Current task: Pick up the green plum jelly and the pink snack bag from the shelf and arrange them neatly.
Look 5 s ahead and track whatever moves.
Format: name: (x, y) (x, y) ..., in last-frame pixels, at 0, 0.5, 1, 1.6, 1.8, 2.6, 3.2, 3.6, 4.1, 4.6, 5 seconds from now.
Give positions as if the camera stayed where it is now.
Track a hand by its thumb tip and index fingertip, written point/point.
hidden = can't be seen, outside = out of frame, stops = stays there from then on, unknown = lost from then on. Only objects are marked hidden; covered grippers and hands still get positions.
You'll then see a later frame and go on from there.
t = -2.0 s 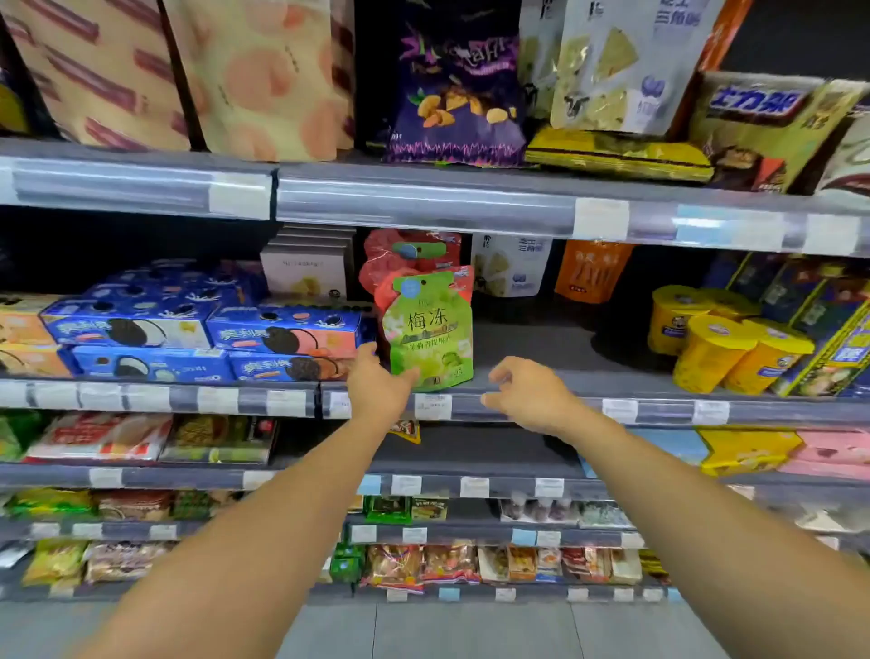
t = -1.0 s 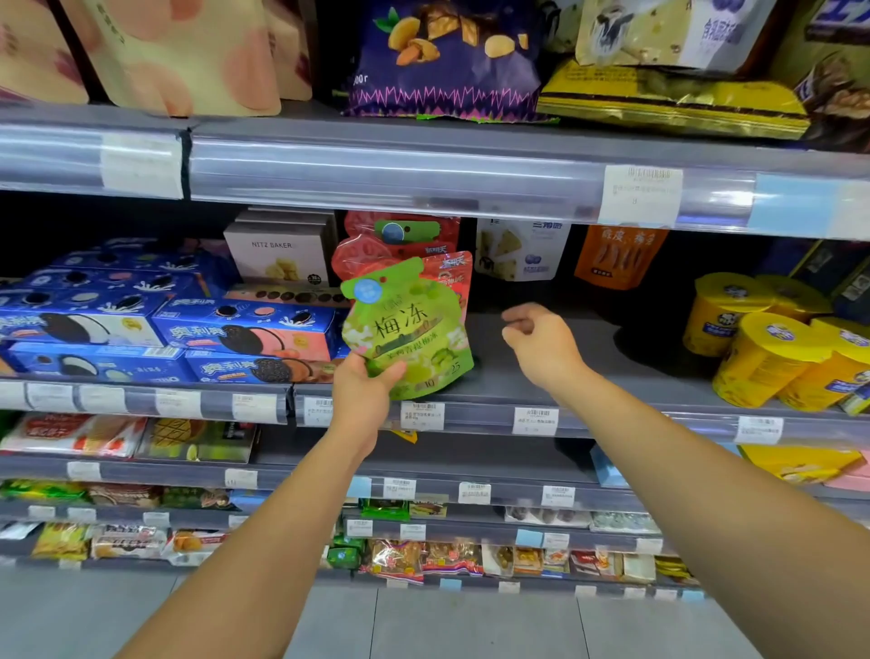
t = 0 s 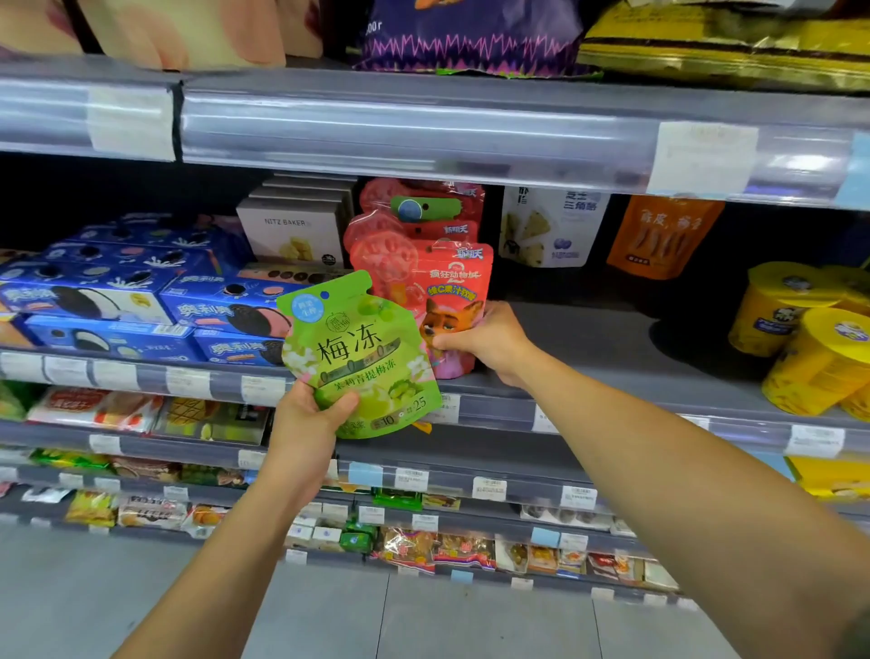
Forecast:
green plum jelly pouch: (360, 357) (375, 417) (444, 492) (466, 466) (446, 455) (469, 400) (451, 396) (460, 403) (504, 403) (572, 385) (582, 364)
pink fox snack bag: (435, 307) (571, 409) (578, 559) (569, 542) (567, 479) (529, 369) (510, 346) (514, 346) (515, 386) stops
left hand: (355, 395)/(347, 360) (373, 466)/(375, 438) (444, 529)/(444, 502) (464, 502)/(463, 478) (442, 485)/(446, 470) (461, 431)/(460, 409) (449, 430)/(440, 401) (454, 433)/(451, 411) (498, 426)/(494, 409) (543, 435)/(530, 415) (521, 457)/(520, 428)
right hand: (436, 351)/(440, 323) (560, 440)/(572, 431) (580, 564)/(585, 559) (573, 543)/(573, 509) (565, 478)/(567, 461) (521, 387)/(528, 371) (508, 375)/(516, 357) (511, 379)/(518, 356) (565, 384)/(564, 371) (575, 373)/(588, 343) (587, 351)/(602, 329)

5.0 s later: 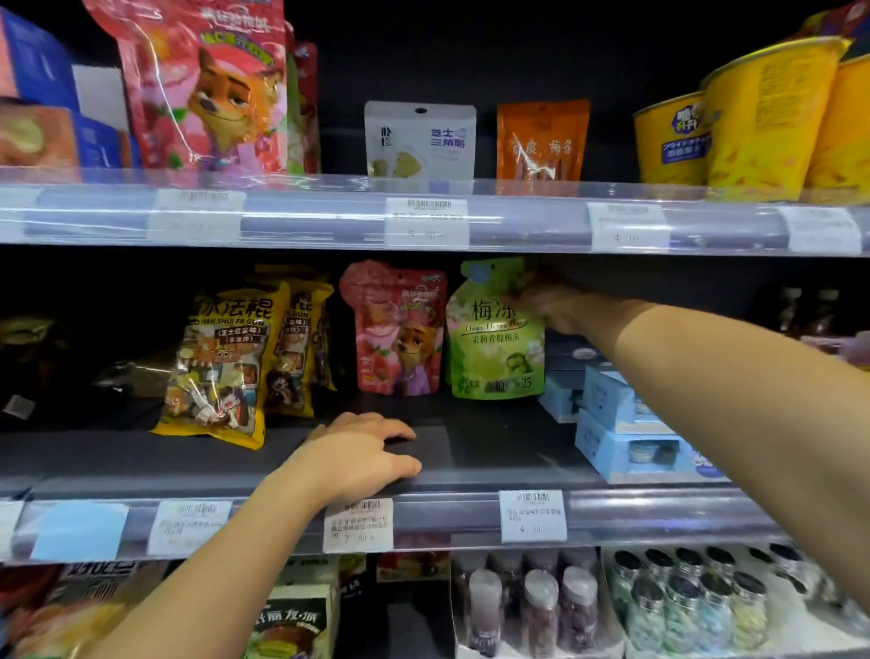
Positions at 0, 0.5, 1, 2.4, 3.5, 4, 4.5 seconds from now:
green plum jelly pouch: (495, 330) (486, 332) (509, 314) stops
pink fox snack bag: (204, 82) (204, 82) (204, 82) (205, 89) (443, 96) (441, 99) (448, 78)
green plum jelly pouch: (294, 116) (294, 116) hidden hidden (244, 95) (247, 95) (253, 50)
left hand: (421, 461)/(420, 429) (419, 457)/(419, 424) (424, 455)/(415, 430) (121, 50)/(104, 29) (282, 100)/(141, 8) (259, 108)/(141, 28) (268, 90)/(228, 64)
right hand: (493, 297)/(508, 283) (489, 307)/(506, 291) (527, 306)/(530, 311) (230, 120)/(260, 125) (459, 94)/(468, 95) (461, 99)/(466, 103) (465, 86)/(472, 80)

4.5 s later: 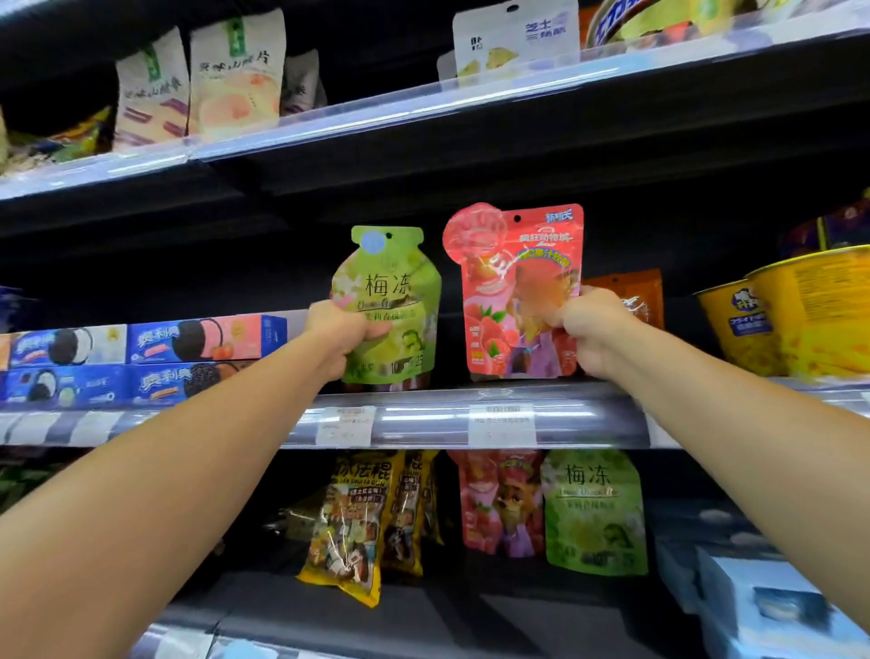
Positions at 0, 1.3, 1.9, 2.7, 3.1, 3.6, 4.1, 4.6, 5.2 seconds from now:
pink fox snack bag: (519, 294) (560, 566) (593, 509) stops
green plum jelly pouch: (386, 307) (379, 581) (414, 529) (436, 508) (466, 504) (474, 498) (482, 498) (483, 499) (485, 514)
left hand: (394, 325)/(371, 308) (383, 653)/(384, 572) (415, 554)/(407, 516) (446, 522)/(404, 477) (469, 536)/(435, 493) (480, 512)/(444, 483) (486, 552)/(466, 513) (480, 557)/(437, 508) (406, 592)/(404, 551)
right hand: (531, 304)/(537, 297) (581, 579)/(580, 574) (596, 528)/(599, 516) (609, 540)/(620, 537) (567, 626)/(585, 616) outside/(566, 622) outside/(559, 616) outside/(559, 617) (469, 599)/(460, 547)

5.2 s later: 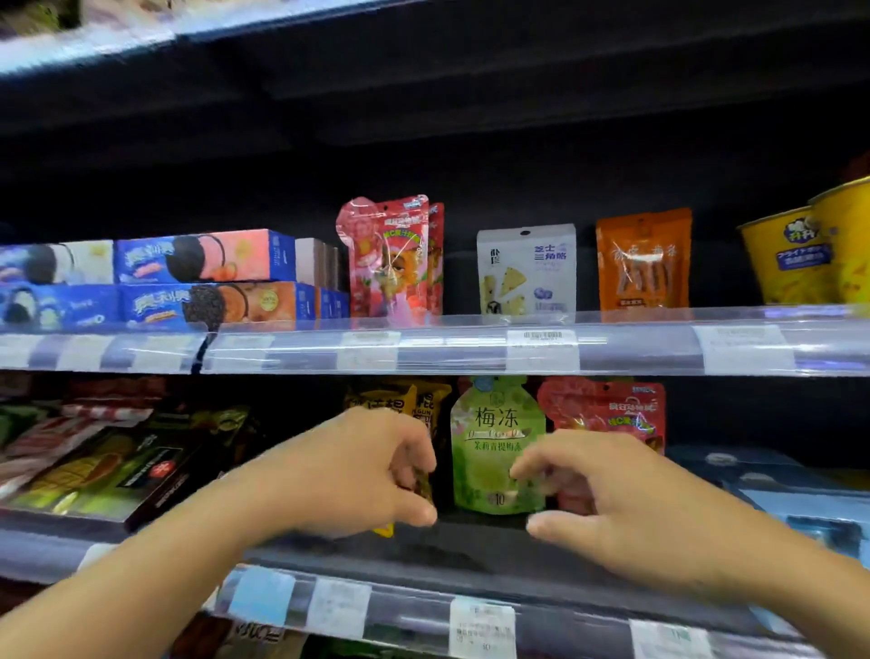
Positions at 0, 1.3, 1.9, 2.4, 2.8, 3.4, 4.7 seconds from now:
pink fox snack bag: (387, 258) (395, 259) (520, 253) (513, 257) (517, 256) (591, 175) (620, 456)
pink fox snack bag: (436, 258) hidden (419, 264) (414, 271) (436, 263) (404, 176) (469, 468)
left hand: (444, 516)/(439, 477) (386, 288)/(359, 252) (455, 285)/(421, 261) (432, 295)/(410, 294) (438, 295)/(433, 280) (415, 218)/(402, 202) (463, 502)/(460, 473)
right hand: (517, 521)/(502, 473) (423, 263)/(419, 267) (552, 247)/(546, 250) (546, 252)/(542, 258) (518, 280)/(530, 270) (591, 210)/(588, 200) (626, 497)/(635, 477)

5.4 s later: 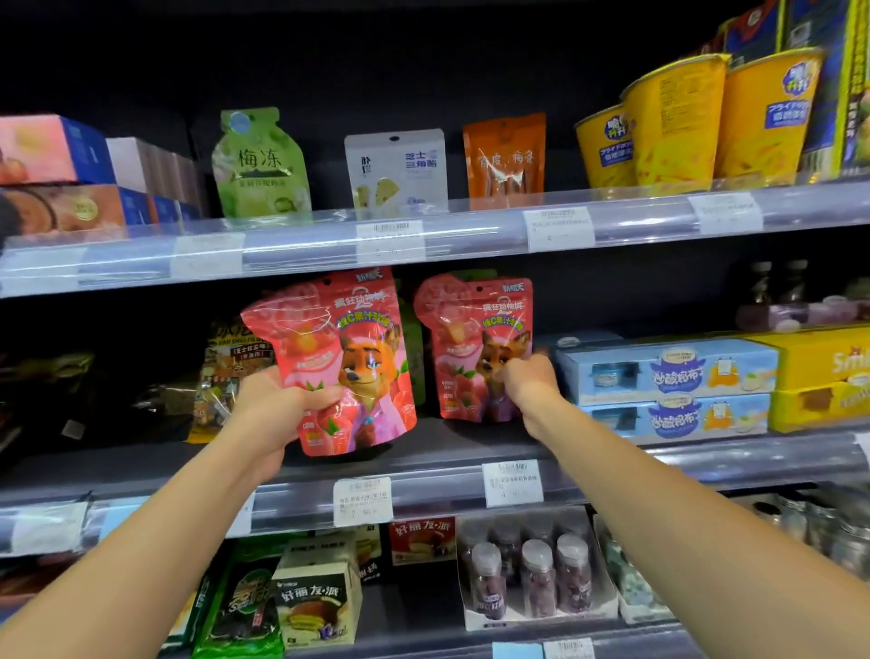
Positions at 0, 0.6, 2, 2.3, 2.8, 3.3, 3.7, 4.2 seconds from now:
pink fox snack bag: (477, 349) (440, 289) stops
pink fox snack bag: (340, 361) (388, 354) (491, 363) (489, 363) (494, 345) stops
green plum jelly pouch: (260, 169) (260, 169) (260, 169) (260, 169) (260, 169) (260, 169) (260, 169) (294, 146)
left hand: (345, 396)/(335, 372) (388, 390)/(385, 361) (485, 419)/(480, 396) (471, 416)/(452, 389) (401, 424)/(403, 392) (231, 141)/(223, 128) (258, 168)/(246, 159) (237, 149)/(211, 144)
right hand: (503, 374)/(507, 360) (506, 430)/(508, 378) (569, 381)/(573, 346) (571, 382)/(574, 347) (516, 377)/(512, 353) (333, 117)/(324, 105) (286, 151)/(302, 153) (335, 133)/(342, 146)

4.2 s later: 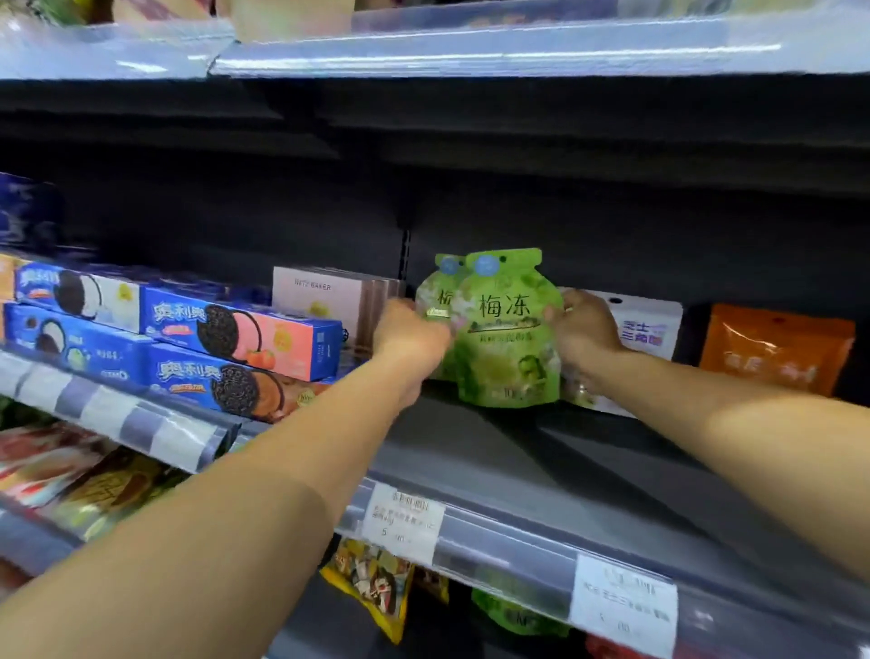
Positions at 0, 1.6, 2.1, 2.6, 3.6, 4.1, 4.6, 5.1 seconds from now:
green plum jelly pouch: (507, 329) (685, 360) (654, 550) outside (507, 571) (516, 568) (524, 570) (520, 584)
green plum jelly pouch: (442, 312) (507, 292) (461, 416) outside (365, 616) (355, 622) (368, 610) (393, 620)
left hand: (450, 330)/(426, 314) (519, 350)/(480, 318) unknown
right hand: (552, 306)/(554, 312) (653, 441)/(650, 399) unknown

